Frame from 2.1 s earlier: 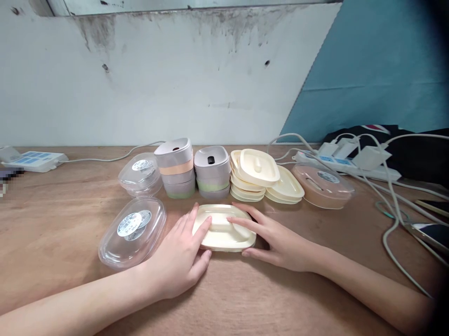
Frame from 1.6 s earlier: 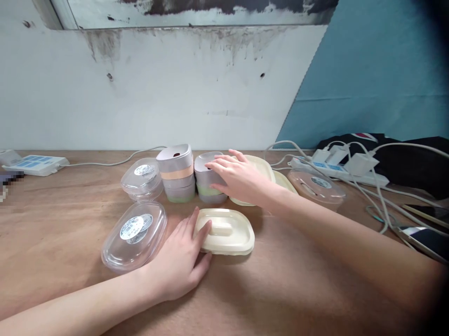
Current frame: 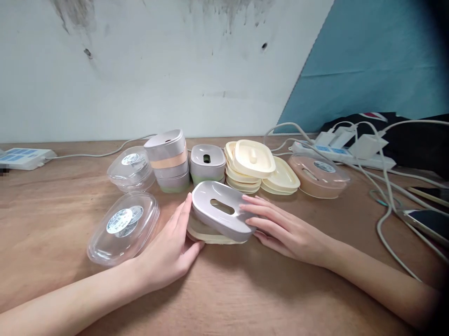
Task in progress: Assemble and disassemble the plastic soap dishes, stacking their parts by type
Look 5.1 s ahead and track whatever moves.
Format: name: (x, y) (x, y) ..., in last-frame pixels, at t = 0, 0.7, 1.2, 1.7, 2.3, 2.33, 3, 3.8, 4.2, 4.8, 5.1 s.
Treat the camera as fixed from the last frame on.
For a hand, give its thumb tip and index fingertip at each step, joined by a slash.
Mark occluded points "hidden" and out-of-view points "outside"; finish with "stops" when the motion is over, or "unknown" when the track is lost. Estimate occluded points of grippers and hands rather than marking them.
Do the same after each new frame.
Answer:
cream soap dish base: (208, 233) (222, 228) (220, 225) (219, 216) (216, 219) (216, 219) (216, 219) (220, 220) stops
gray slotted soap tray: (222, 210) (224, 213) (222, 213) (220, 216) (217, 220) (217, 219) (217, 220) (221, 221) stops
clear lid with sticker: (123, 225) (123, 225) (123, 225) (123, 225) (123, 225) (123, 225) (132, 220) (186, 210) (188, 209) (212, 213) (216, 215)
left hand: (200, 238)/(196, 193) (197, 238)/(200, 212) (198, 237)/(199, 204) (200, 240)/(196, 208) (174, 243)/(162, 193) (166, 241)/(151, 191) (138, 236)/(123, 201) (195, 236)/(177, 187) (196, 238)/(178, 188) (202, 240)/(210, 216) (202, 241)/(216, 221)
right hand: (259, 230)/(244, 226) (257, 238)/(247, 221) (253, 231)/(243, 215) (253, 232)/(240, 214) (255, 235)/(239, 218) (255, 235)/(239, 219) (254, 233)/(239, 219) (254, 235)/(243, 219) (254, 236)/(243, 217) (252, 236)/(239, 204) (256, 237)/(246, 213)

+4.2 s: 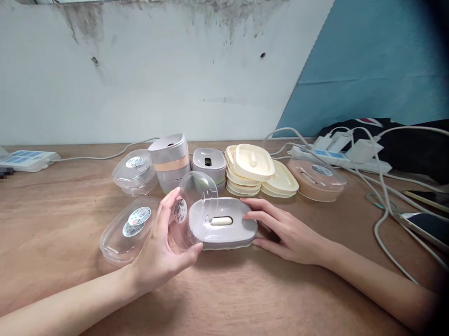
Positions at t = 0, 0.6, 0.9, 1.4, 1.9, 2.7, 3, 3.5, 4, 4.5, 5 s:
cream soap dish base: (222, 222) (223, 222) (224, 223) (224, 223) (224, 222) (224, 221) (225, 222) (231, 236) (250, 240) (287, 202) (322, 167)
gray slotted soap tray: (223, 223) (224, 226) (224, 224) (223, 224) (223, 224) (223, 222) (223, 223) (234, 239) (252, 242) (324, 165) (327, 169)
clear lid with sticker: (191, 210) (214, 214) (218, 217) (221, 218) (221, 218) (222, 216) (222, 216) (233, 231) (252, 235) (327, 157) (330, 160)
left hand: (199, 239)/(181, 190) (204, 240)/(212, 218) (204, 241)/(218, 222) (203, 241)/(217, 224) (203, 243)/(216, 225) (204, 239)/(220, 221) (203, 240)/(219, 222) (208, 256)/(219, 218) (206, 256)/(211, 209) (209, 258)/(215, 231) (210, 258)/(217, 227)
right hand: (254, 237)/(244, 219) (253, 237)/(240, 206) (257, 238)/(246, 214) (255, 236)/(245, 218) (255, 235)/(247, 219) (253, 234)/(246, 217) (252, 239)/(244, 216) (259, 265)/(239, 223) (279, 269)/(262, 229) (316, 176)/(342, 150) (258, 238)/(247, 202)

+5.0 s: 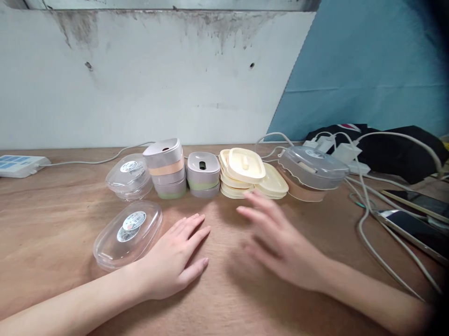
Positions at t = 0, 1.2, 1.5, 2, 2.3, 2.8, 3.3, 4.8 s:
cream soap dish base: (273, 180) (273, 180) (273, 180) (273, 180) (273, 180) (276, 171) (221, 220) (215, 229)

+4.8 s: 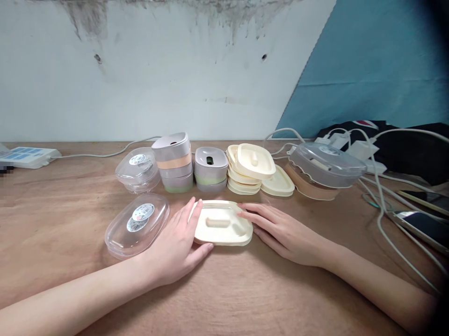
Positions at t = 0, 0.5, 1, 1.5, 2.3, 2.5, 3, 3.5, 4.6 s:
cream soap dish base: (222, 223) (223, 223) (223, 223) (215, 224) (207, 231) (208, 234) (224, 232) (224, 222) (223, 222)
gray slotted soap tray: (210, 163) (206, 162) (207, 155) (239, 207) (228, 215) (228, 216) (226, 220) (226, 222) (224, 223)
clear lid with sticker: (138, 223) (138, 223) (138, 223) (138, 223) (138, 223) (138, 223) (138, 223) (138, 223) (148, 218)
left hand: (210, 242)/(202, 203) (211, 243)/(203, 204) (210, 245)/(203, 205) (209, 245)/(203, 200) (209, 241)/(203, 196) (208, 243)/(205, 197) (207, 243)/(208, 209) (206, 247)/(209, 223) (153, 225)/(138, 217)
right hand: (257, 228)/(238, 215) (205, 178)/(201, 160) (203, 167)/(202, 155) (255, 243)/(247, 218) (252, 241)/(236, 227) (255, 240)/(240, 232) (256, 242)/(244, 230) (251, 246)/(238, 221) (250, 248)/(237, 200)

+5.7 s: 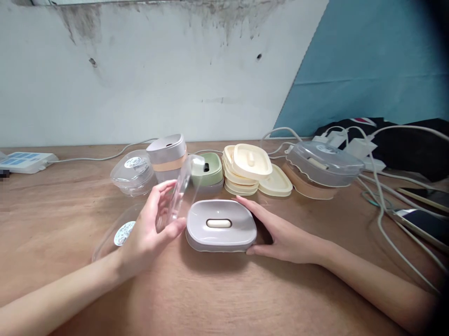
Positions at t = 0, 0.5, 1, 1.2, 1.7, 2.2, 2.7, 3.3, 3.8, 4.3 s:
cream soap dish base: (219, 224) (219, 227) (218, 229) (218, 229) (218, 228) (219, 228) (222, 230) (289, 229) (355, 228) (355, 228)
gray slotted soap tray: (221, 225) (221, 228) (221, 231) (221, 232) (221, 230) (221, 231) (224, 232) (293, 233) (364, 235) (364, 235)
clear lid with sticker: (181, 193) (203, 209) (219, 226) (220, 226) (221, 224) (222, 225) (225, 226) (297, 226) (372, 225) (372, 225)
left hand: (186, 215)/(177, 184) (196, 238)/(192, 197) (206, 254)/(211, 221) (207, 254)/(212, 221) (208, 250)/(214, 217) (208, 253)/(214, 218) (206, 253)/(216, 216) unknown
right hand: (247, 249)/(235, 196) (247, 251)/(236, 195) (247, 254)/(233, 205) (247, 255)/(234, 207) (247, 255)/(237, 206) (246, 255)/(236, 209) (245, 257)/(229, 211) unknown

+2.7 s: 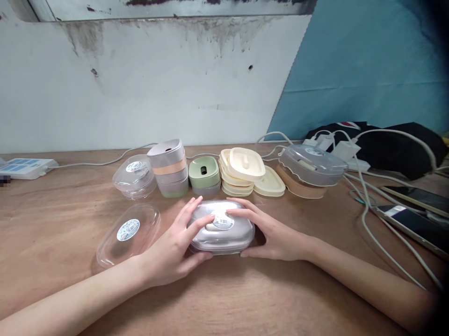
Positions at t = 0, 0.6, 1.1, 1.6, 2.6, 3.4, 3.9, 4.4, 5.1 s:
cream soap dish base: (220, 229) (280, 226) (338, 223) stops
gray slotted soap tray: (222, 230) (284, 229) (345, 228) stops
clear lid with sticker: (222, 224) (287, 222) (353, 220) stops
cream soap dish base: (270, 183) (270, 183) (270, 183) (270, 183) (270, 183) (270, 183) (270, 183) (273, 196) (211, 223)

